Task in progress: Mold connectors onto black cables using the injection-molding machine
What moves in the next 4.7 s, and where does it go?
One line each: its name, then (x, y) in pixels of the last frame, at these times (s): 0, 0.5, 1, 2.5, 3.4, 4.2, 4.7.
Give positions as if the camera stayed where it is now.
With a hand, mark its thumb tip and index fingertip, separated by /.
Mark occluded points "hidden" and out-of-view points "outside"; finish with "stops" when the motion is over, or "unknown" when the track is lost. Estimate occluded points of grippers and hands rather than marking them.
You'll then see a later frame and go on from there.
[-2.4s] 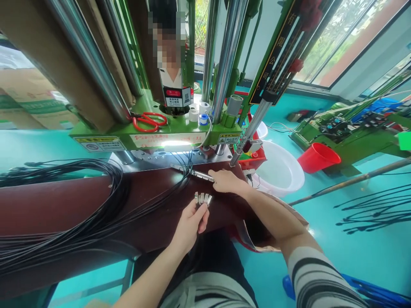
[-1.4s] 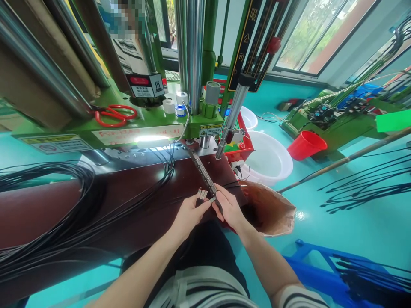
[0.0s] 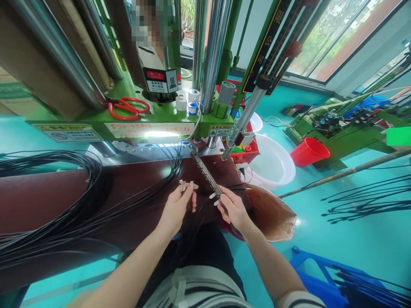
metal connector jig bar: (209, 178) (206, 180) (205, 181) (201, 182) (200, 183) (201, 181) (199, 185)
black cable bunch with silver connectors: (183, 201) (197, 203) (197, 203) (195, 207) (196, 209) stops
left hand: (195, 187)/(198, 190) (207, 190)/(205, 197) (205, 188)/(203, 195) (199, 187)/(192, 193) (194, 183)/(187, 190) (183, 178)/(180, 184) (187, 181)/(182, 186)

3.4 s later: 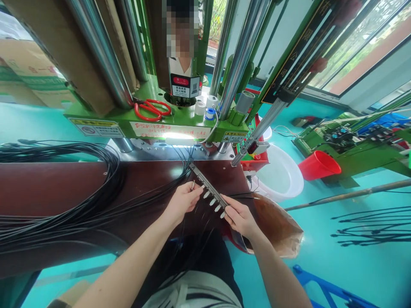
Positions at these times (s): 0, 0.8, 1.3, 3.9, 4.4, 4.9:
left hand: (205, 188)/(197, 194) (195, 181)/(191, 186) (199, 184)/(193, 189) unknown

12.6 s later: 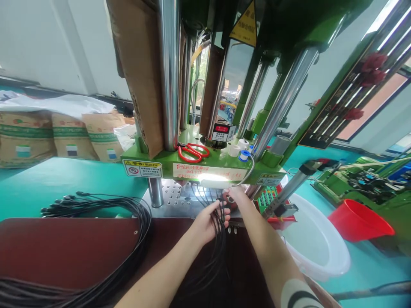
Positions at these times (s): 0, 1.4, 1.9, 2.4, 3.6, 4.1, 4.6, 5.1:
metal connector jig bar: (236, 223) (236, 223) (226, 227) (225, 231) (226, 202) hidden hidden hidden
black cable bunch with silver connectors: (232, 241) (232, 241) (222, 252) (222, 257) (207, 222) (204, 217) (206, 220) (205, 222)
black cable bunch with molded plugs: (218, 222) (47, 236) hidden hidden hidden hidden hidden hidden
left hand: (219, 202)/(224, 204) (42, 208)/(32, 221) unknown

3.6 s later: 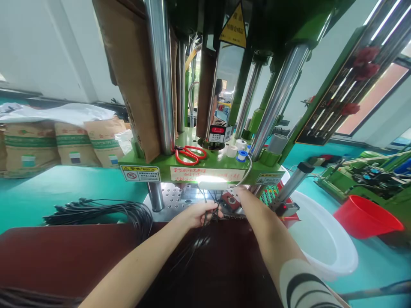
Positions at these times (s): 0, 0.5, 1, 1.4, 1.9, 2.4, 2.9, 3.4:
black cable bunch with silver connectors: (205, 224) (203, 220) (206, 222) (206, 224) (207, 226) (205, 227) (205, 233) (203, 234)
left hand: (219, 205)/(219, 210) (215, 198)/(212, 204) (197, 190)/(196, 192) (192, 192)/(192, 189) (200, 191)/(198, 193) (197, 190)/(198, 191) (205, 192)/(204, 195) (205, 191)/(205, 194)

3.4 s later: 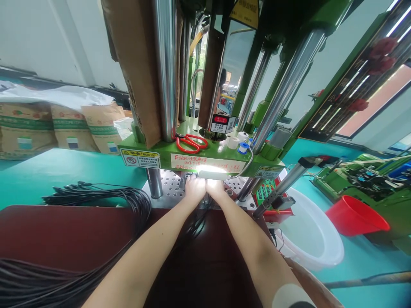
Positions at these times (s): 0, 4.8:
right hand: (207, 177)/(207, 181) (266, 294)/(266, 274)

